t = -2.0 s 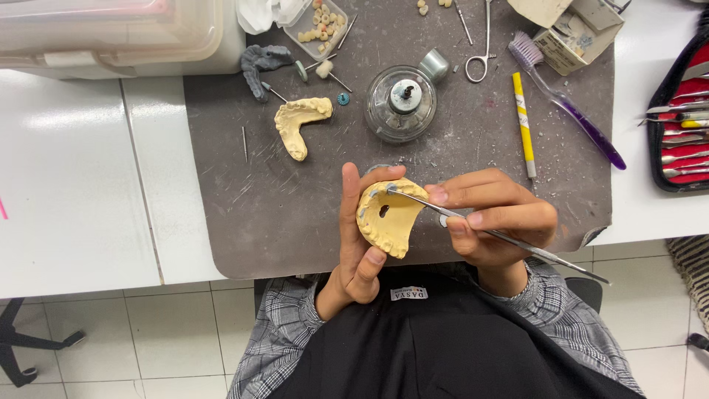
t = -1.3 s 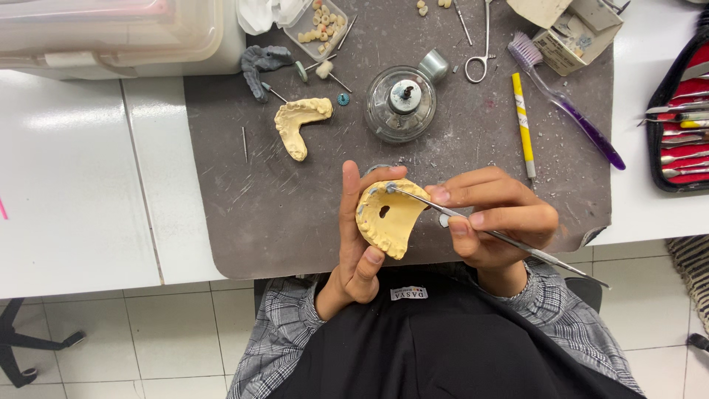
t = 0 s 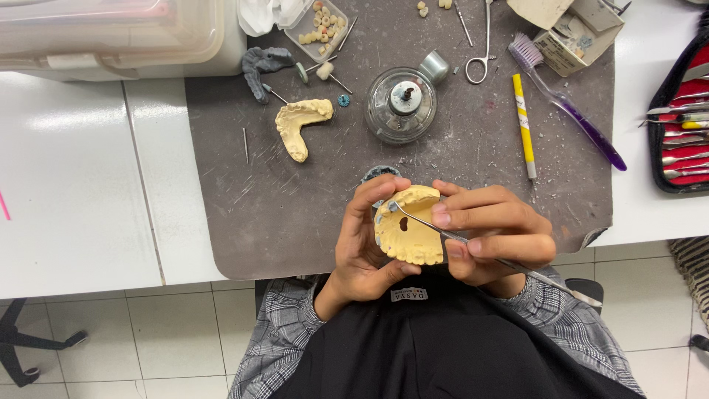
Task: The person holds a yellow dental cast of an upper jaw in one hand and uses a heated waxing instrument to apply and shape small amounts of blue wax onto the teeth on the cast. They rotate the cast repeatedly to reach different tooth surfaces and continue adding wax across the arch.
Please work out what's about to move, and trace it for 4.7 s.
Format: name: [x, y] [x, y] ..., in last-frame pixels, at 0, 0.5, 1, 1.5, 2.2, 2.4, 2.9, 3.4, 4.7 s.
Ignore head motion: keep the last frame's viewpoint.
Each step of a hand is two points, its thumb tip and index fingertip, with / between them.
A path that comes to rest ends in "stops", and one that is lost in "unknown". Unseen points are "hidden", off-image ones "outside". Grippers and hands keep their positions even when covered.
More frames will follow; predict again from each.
yellow upper jaw dental cast with blue wax: [409, 225] [405, 238] [400, 204] [392, 220] [391, 230] [397, 244] [378, 286] [385, 274] [389, 199]
double-ended metal waxing instrument: [494, 256] [522, 246] [577, 190] [546, 161] [529, 139] [510, 137] [504, 137] stops
left hand: [420, 271]/[391, 186] [387, 276]/[393, 184] [391, 239]/[365, 159] [396, 247]/[388, 199] [400, 249]/[382, 202] [380, 248]/[384, 201] [362, 230]/[394, 259] [356, 226]/[396, 246] [408, 229]/[364, 158]
right hand: [446, 241]/[482, 234] [507, 244]/[537, 223] [561, 186]/[565, 171] [551, 174]/[529, 154] [557, 150]/[517, 138] [526, 145]/[496, 123] [517, 148]/[490, 123] [519, 147]/[491, 125] [515, 145]/[485, 123]

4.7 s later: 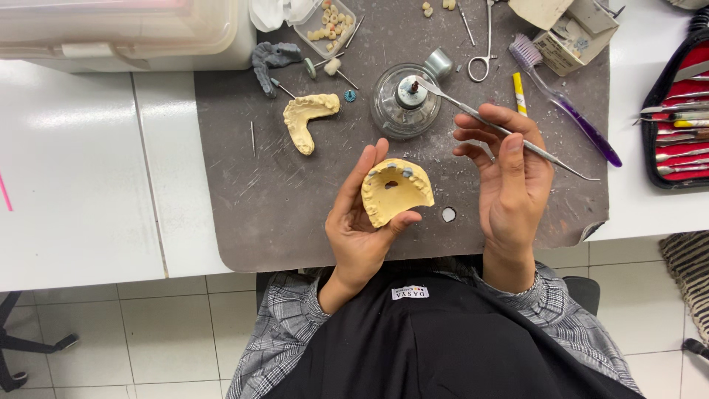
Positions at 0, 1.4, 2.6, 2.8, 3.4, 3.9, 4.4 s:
yellow upper jaw dental cast with blue wax: [394, 191] [352, 190] [355, 191] [359, 193] [364, 190] [384, 204] [380, 210]
double-ended metal waxing instrument: [504, 132] [509, 177] [503, 167] [504, 167] [524, 98] [496, 182] [532, 219]
left hand: [413, 220]/[370, 150] [354, 190]/[336, 171] [356, 191]/[338, 173] [360, 191]/[343, 175] [363, 189]/[350, 169] [382, 199]/[364, 187] [391, 205]/[368, 198]
right hand: [517, 137]/[488, 117] [485, 173]/[510, 167] [478, 168]/[498, 163] [484, 166]/[503, 161] [511, 91]/[528, 94] [480, 188]/[483, 178] [468, 213]/[508, 201]

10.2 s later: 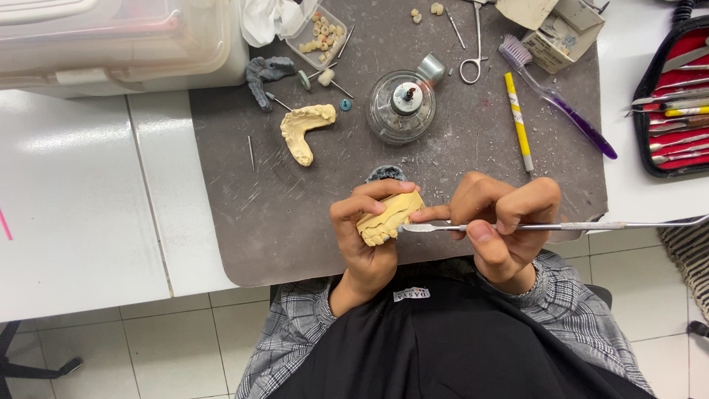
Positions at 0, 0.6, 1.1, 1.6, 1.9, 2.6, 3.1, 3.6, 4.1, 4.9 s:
yellow upper jaw dental cast with blue wax: [390, 217] [391, 219] [391, 218] [390, 231] [389, 209] [412, 211] [406, 216] [412, 228] [418, 238] [417, 237]
double-ended metal waxing instrument: [554, 227] [556, 230] [557, 232] [556, 178] [515, 142] [512, 141] [513, 141] [557, 237] [562, 281] [555, 294]
left hand: [394, 213]/[376, 206] [392, 216]/[376, 204] [395, 215]/[377, 204] [392, 233]/[376, 212] [390, 207]/[374, 183] [387, 227]/[405, 152] [400, 253]/[396, 178] [407, 254]/[405, 196] [415, 256]/[414, 216] [413, 254]/[412, 211]
right hand: [473, 216]/[506, 206] [473, 222]/[506, 212] [471, 225]/[502, 215] [514, 158]/[539, 160] [488, 133]/[501, 126] [490, 129]/[498, 123] [492, 128]/[497, 123] [518, 226]/[544, 209] [499, 263]/[533, 252] [491, 269]/[526, 267]

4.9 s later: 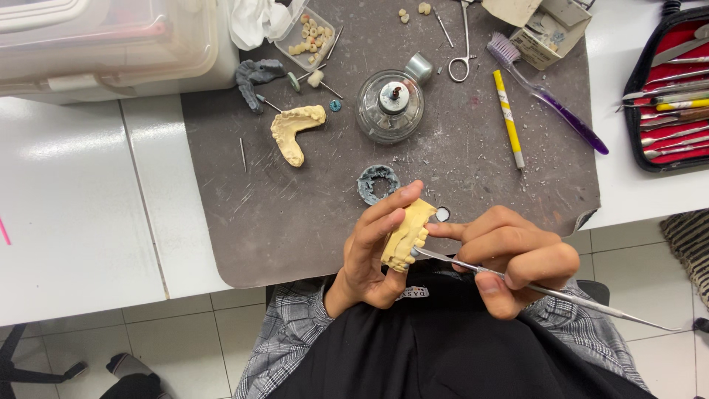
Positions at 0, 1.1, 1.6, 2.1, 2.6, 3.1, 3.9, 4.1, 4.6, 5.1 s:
yellow upper jaw dental cast with blue wax: [407, 235] [403, 234] [404, 231] [406, 232] [406, 233] [406, 232] [406, 230] [406, 233] [383, 218] [386, 225]
double-ended metal waxing instrument: [543, 290] [522, 288] [540, 276] [546, 280] [550, 283] [544, 289] [530, 275] [529, 273] [527, 220] [476, 167]
left hand: [403, 253]/[400, 210] [408, 259]/[394, 205] [396, 265]/[392, 202] [396, 255]/[392, 206] [396, 254]/[394, 208] [397, 253]/[393, 208] [412, 262]/[386, 202] [415, 267]/[387, 200] [397, 247]/[366, 192] [419, 234]/[370, 228]
right hand: [480, 266]/[514, 264] [474, 265]/[504, 264] [482, 259]/[510, 253] [488, 262]/[515, 256] [485, 263]/[514, 258] [484, 273]/[511, 275] [486, 255]/[514, 247] [490, 259]/[521, 247] [480, 188]/[510, 185] [438, 140]/[462, 139]

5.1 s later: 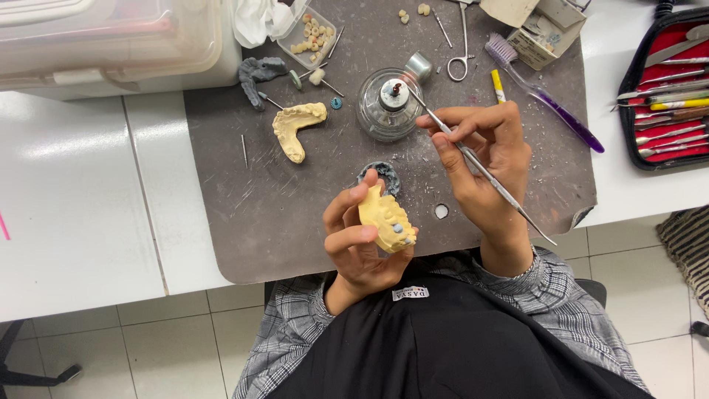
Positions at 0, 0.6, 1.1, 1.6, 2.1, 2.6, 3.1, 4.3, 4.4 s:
double-ended metal waxing instrument: [474, 162] [467, 160] [457, 158] [497, 202] [499, 293] [500, 295] [497, 294] [488, 293] [495, 294]
left hand: [418, 230]/[370, 222] [426, 232]/[370, 231] [422, 242]/[380, 210] [380, 250]/[369, 181] [395, 261]/[382, 204] [401, 261]/[384, 209] [397, 259]/[381, 207] [381, 257]/[377, 203] [378, 257]/[377, 201]
right hand: [437, 135]/[461, 134] [427, 130]/[450, 121] [422, 127]/[436, 114] [442, 166]/[464, 157] [439, 258]/[461, 259] [436, 259]/[456, 262] [434, 258]/[452, 261] [426, 259]/[444, 265] [431, 256]/[448, 263]

